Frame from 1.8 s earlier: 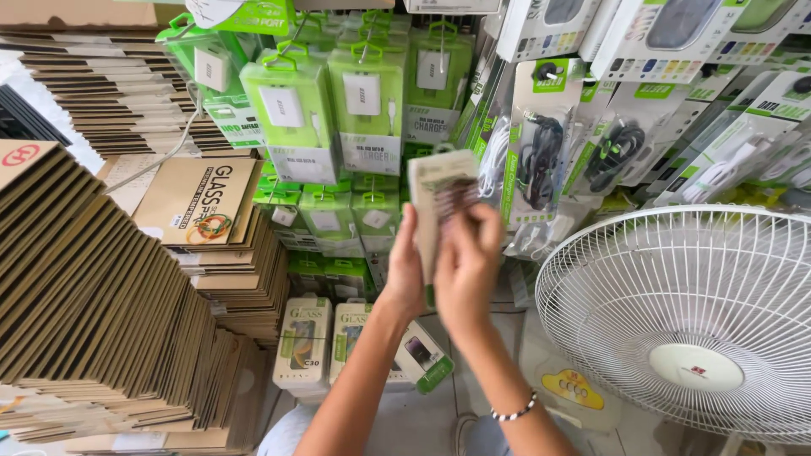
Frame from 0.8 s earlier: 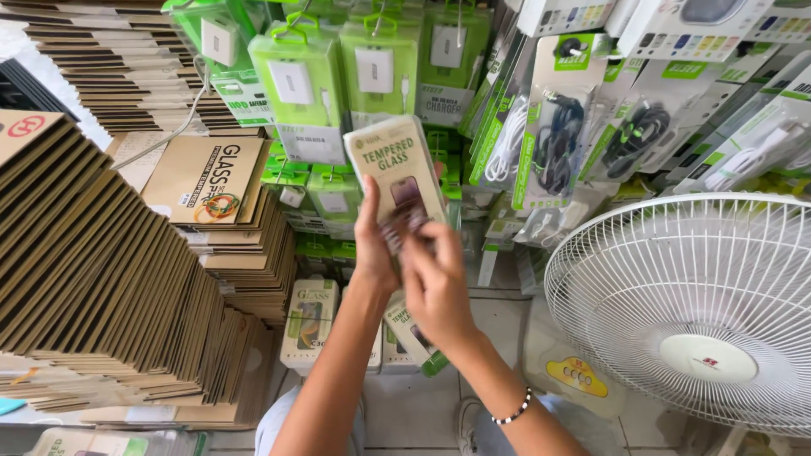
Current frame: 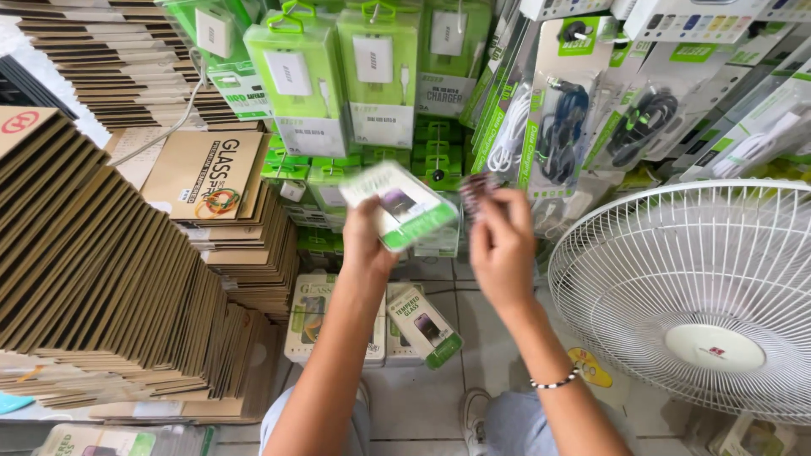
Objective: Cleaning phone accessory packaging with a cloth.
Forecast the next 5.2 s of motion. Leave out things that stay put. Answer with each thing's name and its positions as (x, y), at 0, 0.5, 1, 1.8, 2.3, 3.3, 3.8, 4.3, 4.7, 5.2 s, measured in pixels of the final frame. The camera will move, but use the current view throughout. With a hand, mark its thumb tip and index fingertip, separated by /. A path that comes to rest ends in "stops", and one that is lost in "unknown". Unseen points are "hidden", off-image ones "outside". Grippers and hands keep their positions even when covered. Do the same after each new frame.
red checkered cloth: (478, 193) (435, 212) (450, 210) (518, 192) (532, 202) (387, 264) (429, 233) (486, 200) (451, 221) (475, 221)
white and green tempered glass package: (398, 205) (398, 219) (406, 203) (459, 242) (472, 252) (408, 205) (432, 217) (452, 248) (442, 218) (440, 212)
left hand: (372, 197)/(386, 191) (386, 210)/(388, 210) (385, 196)/(390, 199) (463, 220)/(458, 180) (463, 224)/(466, 207) (402, 177)/(407, 193) (425, 183)/(435, 168) (475, 217)/(484, 189) (445, 203)/(473, 186) (425, 225)/(459, 169)
right hand: (478, 212)/(470, 198) (442, 235)/(424, 206) (460, 229)/(441, 201) (526, 203)/(509, 180) (542, 201)/(534, 175) (402, 289)/(373, 269) (444, 240)/(415, 224) (496, 201)/(474, 177) (465, 220)/(443, 207) (488, 222)/(474, 202)

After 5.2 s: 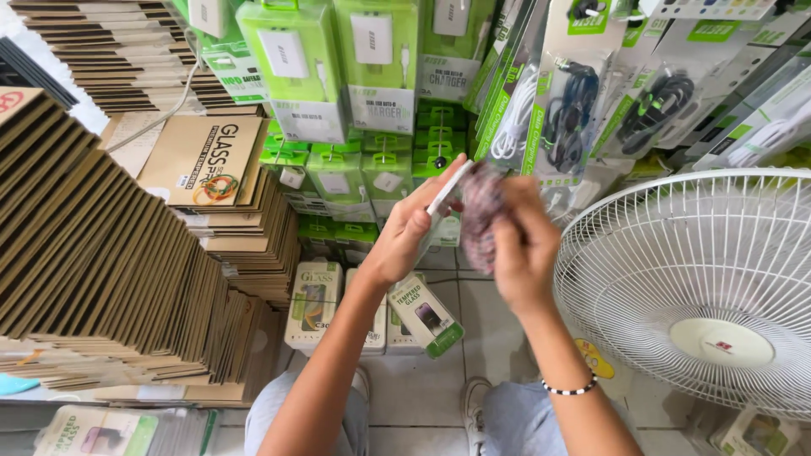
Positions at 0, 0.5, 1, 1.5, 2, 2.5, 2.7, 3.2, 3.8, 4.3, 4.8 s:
red checkered cloth: (480, 213) (483, 192) (518, 199) (497, 195) (482, 183) (494, 188) (462, 183) (471, 180) (472, 179) (450, 175) (417, 202)
white and green tempered glass package: (444, 203) (451, 208) (425, 188) (454, 207) (453, 218) (460, 216) (452, 232) (455, 224) (455, 234) (440, 211) (430, 184)
left hand: (428, 217)/(465, 158) (445, 214)/(482, 169) (476, 225)/(417, 121) (468, 205)/(474, 166) (463, 210)/(469, 175) (474, 216)/(485, 178) (469, 215)/(485, 210) (460, 211)/(476, 178) (437, 165)/(482, 173) (407, 155)/(458, 158) (383, 154)/(425, 126)
right hand: (494, 214)/(479, 193) (480, 195)/(475, 188) (524, 192)/(516, 178) (500, 185)/(496, 163) (478, 192)/(471, 169) (486, 187)/(490, 170) (468, 196)/(460, 178) (465, 193)/(463, 179) (471, 188)/(470, 165) (452, 199)/(444, 180) (421, 227)/(409, 203)

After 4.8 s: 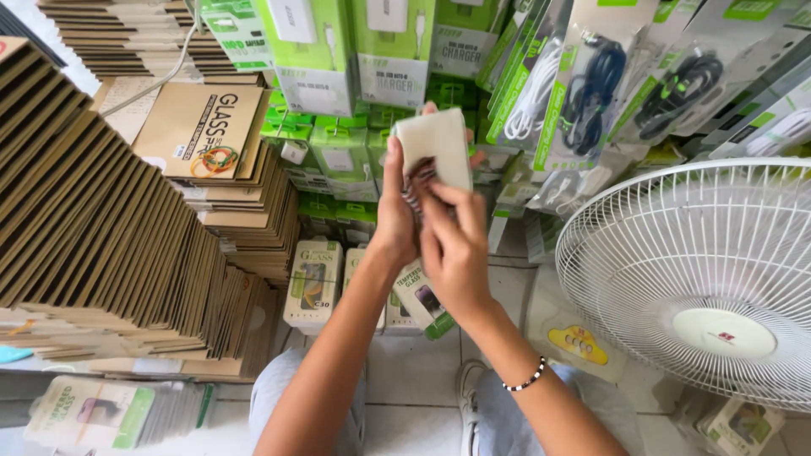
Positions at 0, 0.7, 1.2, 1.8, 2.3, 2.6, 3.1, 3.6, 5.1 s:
red checkered cloth: (421, 186) (465, 197) (374, 246) (462, 201) (453, 255) (449, 270) (455, 251) (500, 214) (440, 208)
white and green tempered glass package: (436, 167) (388, 170) (420, 190) (426, 216) (427, 276) (427, 291) (428, 291) (429, 298) (429, 298)
left hand: (386, 135)/(430, 106) (338, 125)/(351, 129) (392, 150)/(418, 138) (399, 186)/(441, 189) (408, 270)/(392, 265) (419, 313)/(404, 296) (442, 278)/(413, 265) (488, 233)/(485, 205) (445, 218)/(434, 208)
right hand: (424, 213)/(413, 187) (451, 195)/(451, 210) (372, 283)/(361, 238) (454, 200)/(452, 206) (447, 263)/(449, 264) (444, 276)/(446, 269) (455, 240)/(459, 239) (508, 213)/(510, 201) (448, 231)/(465, 202)

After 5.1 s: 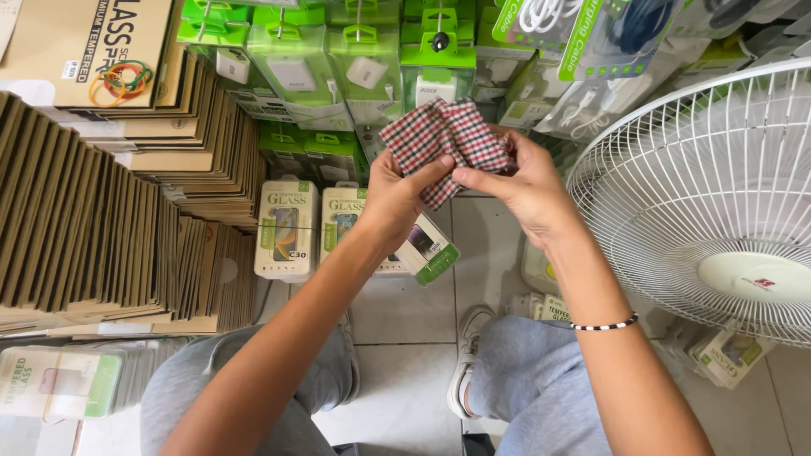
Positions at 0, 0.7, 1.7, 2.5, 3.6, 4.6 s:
red checkered cloth: (444, 146) (424, 142) (520, 152) (613, 398) (651, 405) (515, 12)
white and green tempered glass package: (553, 312) (553, 312) (553, 312) (555, 353) (587, 342) (453, 115)
left hand: (450, 159)/(436, 145) (408, 119)/(429, 96) (508, 159)/(526, 161) (556, 358)/(554, 344) (621, 368)/(618, 337) (477, 30)/(504, 45)
right hand: (455, 177)/(475, 136) (452, 163)/(424, 151) (503, 210)/(517, 185) (612, 394)/(608, 394) (649, 407)/(640, 402) (475, 74)/outside

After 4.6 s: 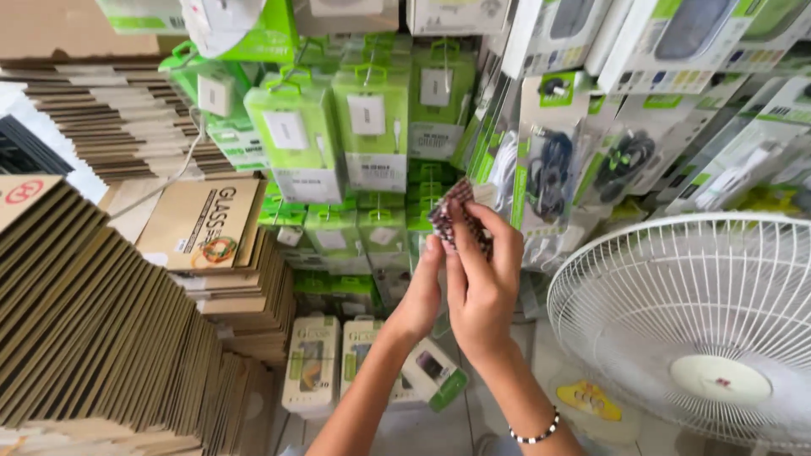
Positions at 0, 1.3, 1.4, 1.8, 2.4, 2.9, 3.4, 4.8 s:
red checkered cloth: (456, 218) (458, 222) (431, 253) (492, 221) (514, 230) (457, 208) (486, 216) (473, 244)
white and green tempered glass package: (444, 253) (448, 274) (434, 291) (453, 271) (444, 274) (443, 271) (450, 273) (433, 256)
left hand: (444, 222)/(463, 220) (454, 260)/(482, 247) (446, 258)/(476, 249) (456, 241)/(486, 241) (403, 240)/(468, 250) (405, 244)/(456, 253) (412, 230)/(468, 239) (386, 237)/(445, 236)
right hand: (445, 238)/(447, 203) (465, 241)/(449, 225) (434, 279)/(409, 250) (489, 234)/(490, 208) (510, 225)/(513, 208) (463, 225)/(449, 203) (488, 228)/(475, 205) (475, 252)/(469, 231)

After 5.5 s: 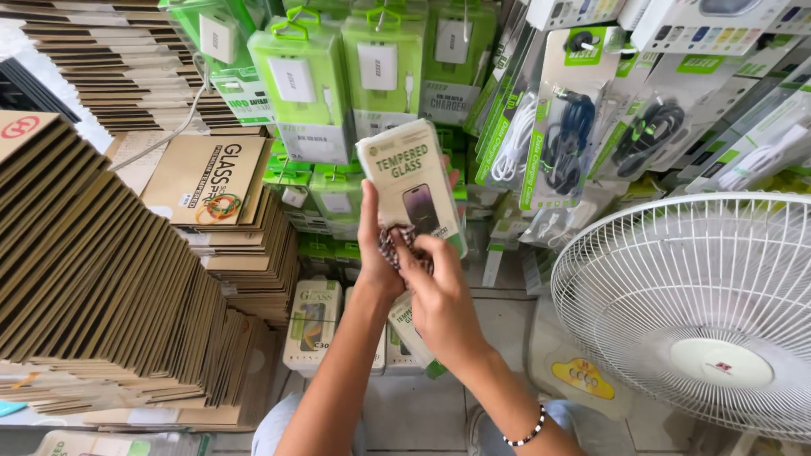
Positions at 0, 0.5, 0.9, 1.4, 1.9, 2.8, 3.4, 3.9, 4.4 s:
red checkered cloth: (400, 246) (396, 258) (424, 229) (467, 215) (392, 254) (448, 215) (399, 271) (420, 246) (477, 215)
white and green tempered glass package: (413, 193) (394, 191) (394, 190) (390, 201) (397, 226) (399, 218) (404, 211) (424, 234) (438, 255)
left hand: (355, 180)/(426, 169) (338, 175)/(402, 152) (338, 181)/(406, 159) (376, 187)/(374, 188) (375, 220)/(380, 230) (382, 210)/(388, 211) (396, 204)/(399, 179) (422, 207)/(430, 186) (457, 235)/(461, 191)
right hand: (408, 267)/(390, 241) (406, 280)/(384, 260) (427, 251)/(410, 235) (471, 227)/(461, 209) (402, 264)/(380, 243) (457, 218)/(443, 200) (412, 280)/(385, 265) (435, 252)/(408, 234) (487, 215)/(474, 198)

